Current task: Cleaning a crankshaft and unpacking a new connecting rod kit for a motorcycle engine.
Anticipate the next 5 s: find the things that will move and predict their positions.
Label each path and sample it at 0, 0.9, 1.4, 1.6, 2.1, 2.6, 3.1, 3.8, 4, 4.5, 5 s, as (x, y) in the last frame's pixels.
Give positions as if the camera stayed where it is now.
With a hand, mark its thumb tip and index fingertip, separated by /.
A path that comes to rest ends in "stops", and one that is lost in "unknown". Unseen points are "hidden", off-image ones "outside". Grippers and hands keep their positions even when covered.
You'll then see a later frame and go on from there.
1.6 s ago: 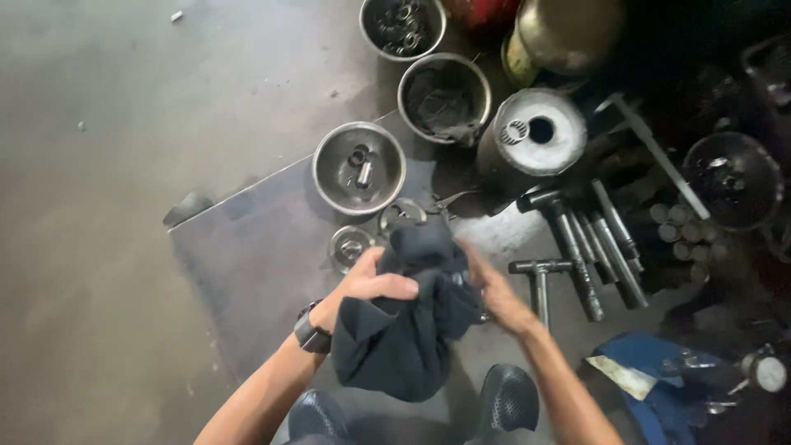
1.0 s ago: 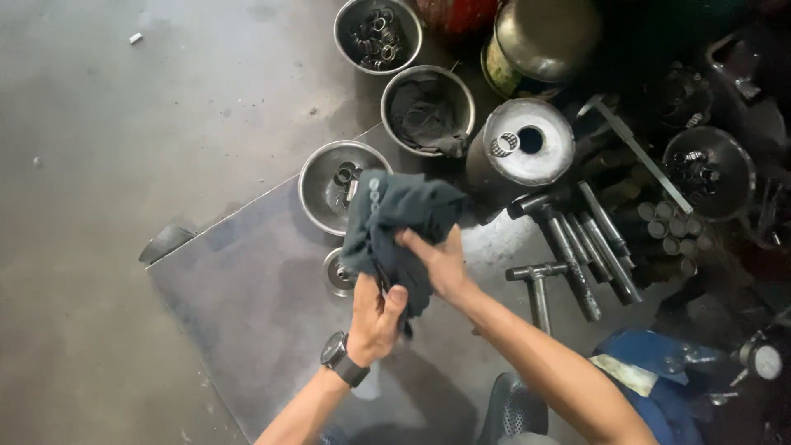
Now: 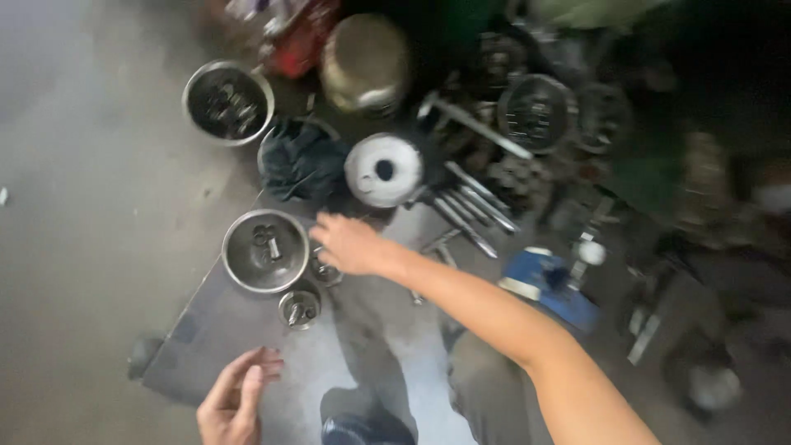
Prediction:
left hand: (256, 370)/(260, 350) outside outside outside outside outside outside outside outside outside outside
right hand: (325, 260)/(318, 237) outside outside outside outside outside outside outside outside outside outside

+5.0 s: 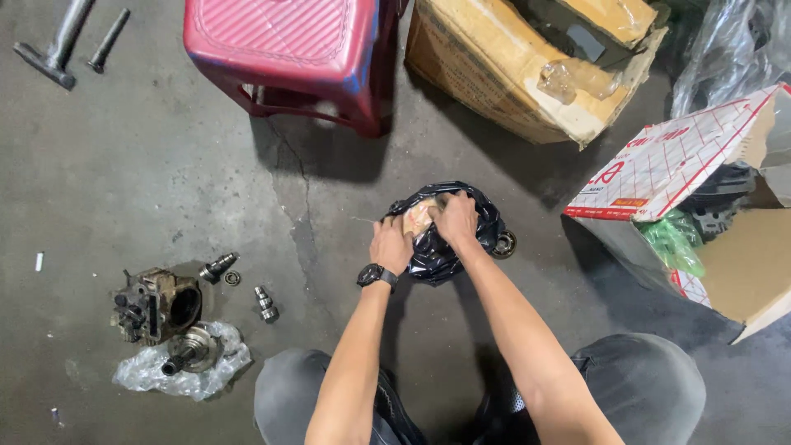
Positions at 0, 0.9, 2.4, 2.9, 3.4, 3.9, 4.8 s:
black plastic bag: (439, 235) (447, 249) (447, 249) (447, 249) (447, 249) hidden hidden
clear yellowish plastic pouch: (418, 218) (392, 216) outside hidden hidden hidden outside
orange wrapping paper: (418, 218) (392, 216) outside hidden hidden hidden hidden
left hand: (410, 234)/(402, 215) (399, 219)/(383, 205) outside unknown
right hand: (432, 211)/(439, 200) (436, 311)/(429, 271) outside unknown

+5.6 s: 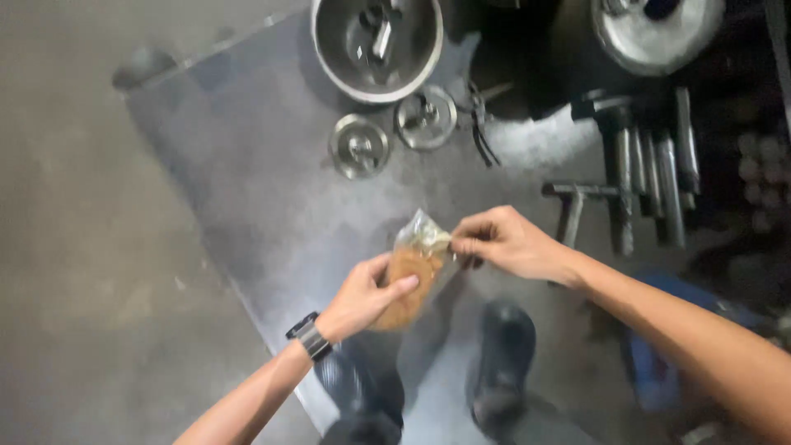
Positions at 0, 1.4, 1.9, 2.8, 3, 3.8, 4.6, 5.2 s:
clear yellowish plastic pouch: (410, 272) (380, 239) (364, 220) (385, 243) (374, 226) (358, 226) (364, 248) (390, 259)
orange wrapping paper: (405, 282) (380, 239) (368, 219) (389, 248) (375, 230) (359, 232) (363, 261) (388, 265)
black-handled snips: (480, 121) (480, 121) (480, 121) (480, 121) (480, 121) (480, 121) (478, 104) (476, 166)
left hand: (416, 280)/(420, 262) (333, 214)/(349, 206) (286, 238)/(313, 217) (361, 221)/(377, 211) (361, 241)/(318, 204) (328, 217)/(360, 192) (373, 243)/(372, 231) (398, 250)/(392, 259)
right hand: (452, 247)/(446, 251) (423, 234)/(419, 223) (423, 195)/(413, 179) (415, 217)/(413, 209) (387, 233)/(391, 229) (364, 249)/(363, 202) (471, 143)/(491, 85) (477, 178)/(479, 170)

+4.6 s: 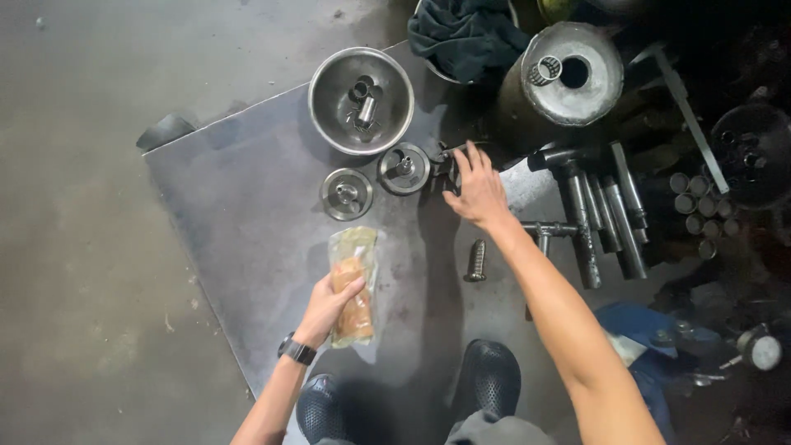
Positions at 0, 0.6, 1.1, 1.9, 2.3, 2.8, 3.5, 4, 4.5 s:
clear yellowish plastic pouch: (353, 287) (378, 301) (377, 302) (367, 260) (352, 254) (350, 282) (329, 276) (301, 217) (313, 202)
orange wrapping paper: (352, 299) (377, 307) (381, 300) (366, 261) (357, 254) (348, 260) (333, 269) (304, 240) (310, 246)
black-handled snips: (450, 163) (453, 216) (387, 258) (497, 182) stops
empty shallow steel bowl: (450, 41) (450, 41) (450, 41) (450, 41) (450, 41) (450, 41) (450, 41) (450, 41) outside
left hand: (361, 281)/(361, 272) (386, 292)/(381, 302) (389, 299)/(384, 304) (376, 276)/(370, 254) (365, 272)/(359, 246) (343, 255)/(348, 245) (316, 250)/(336, 245) (359, 258)/(357, 245) (369, 229)/(363, 217)
right hand: (446, 195)/(458, 148) (453, 224)/(456, 218) (391, 269)/(398, 259) (413, 259)/(404, 238) (364, 260)/(356, 237) (354, 268)/(349, 256) (335, 305)/(342, 289) (674, 26)/(667, 20) (651, 12)/(642, 25)

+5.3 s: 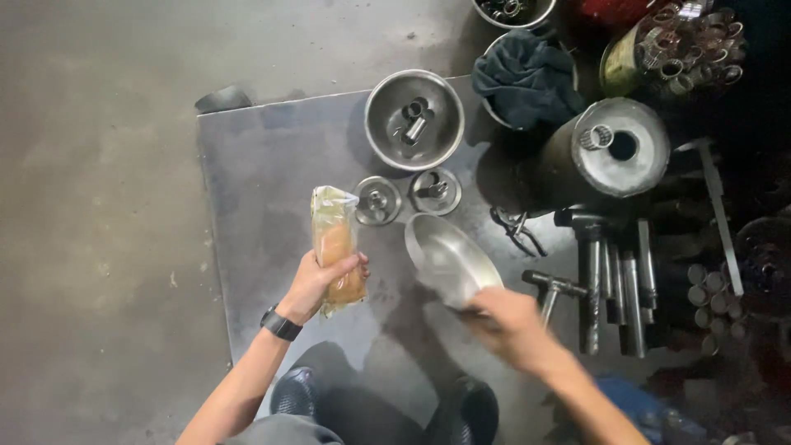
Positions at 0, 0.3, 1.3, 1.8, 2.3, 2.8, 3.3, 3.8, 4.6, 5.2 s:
clear yellowish plastic pouch: (337, 247) (309, 278) (355, 340) (360, 292) (328, 259) (294, 263) stops
orange wrapping paper: (339, 260) (323, 282) (368, 332) (470, 282) (425, 283) (402, 267) (414, 274) (412, 257) (401, 266) (426, 267)
empty shallow steel bowl: (452, 262) (421, 260) (414, 264) stops
steel connecting rod: hidden hidden hidden hidden hidden hidden hidden hidden (376, 274) (355, 278)
left hand: (356, 261)/(362, 257) (339, 296)/(344, 281) (381, 359)/(393, 322) (376, 302)/(378, 282) (332, 273)/(308, 251) (389, 266)/(388, 240) (395, 272)/(400, 268) (335, 257)/(357, 247) (361, 257)/(374, 238) (337, 257)/(364, 235)
right hand: (473, 325)/(469, 308) (412, 317)/(406, 308) (394, 328)/(389, 313) (497, 255)/(481, 251) (448, 257)/(427, 253) (416, 253)/(414, 238) (422, 260)/(415, 250) (421, 255)/(425, 245) (416, 264)/(409, 257) (474, 259)/(481, 242)

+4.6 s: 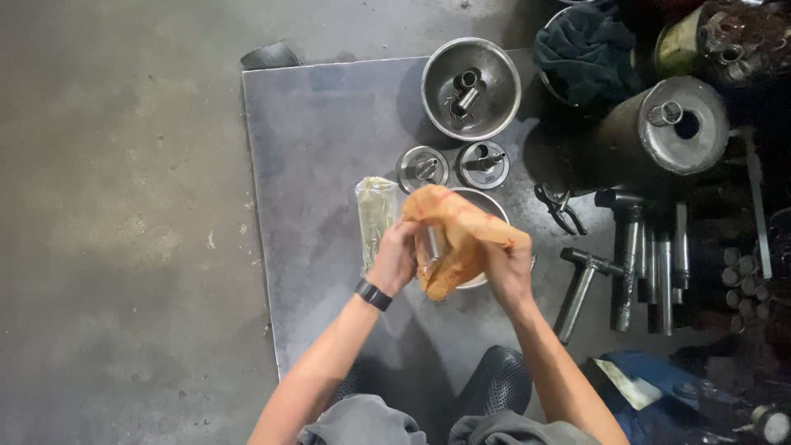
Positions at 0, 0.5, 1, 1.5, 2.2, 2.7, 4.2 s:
clear yellowish plastic pouch: (377, 219) (377, 219) (377, 219) (377, 219) (372, 279) (351, 285) (351, 285)
orange wrapping paper: (460, 235) (485, 237) (438, 247) (337, 233) (323, 221) (355, 188) (344, 208)
steel connecting rod: (431, 242) (414, 244) (370, 252) (282, 258) (277, 242) (299, 209) (299, 202)
small plastic packet with pin and bearing: hidden (400, 267) (360, 274) (283, 281) (283, 260) (318, 224) (340, 221)
left hand: (420, 224)/(429, 207) (399, 222)/(422, 202) (366, 238)/(374, 217) (274, 256)/(278, 235) (275, 231)/(271, 221) (272, 210)/(311, 200) (294, 186)/(305, 195)
right hand: (478, 232)/(470, 226) (531, 232)/(536, 216) (496, 246)/(495, 241) (425, 233)/(428, 218) (394, 300)/(393, 294) (321, 241)/(326, 215) (352, 225)/(347, 209)

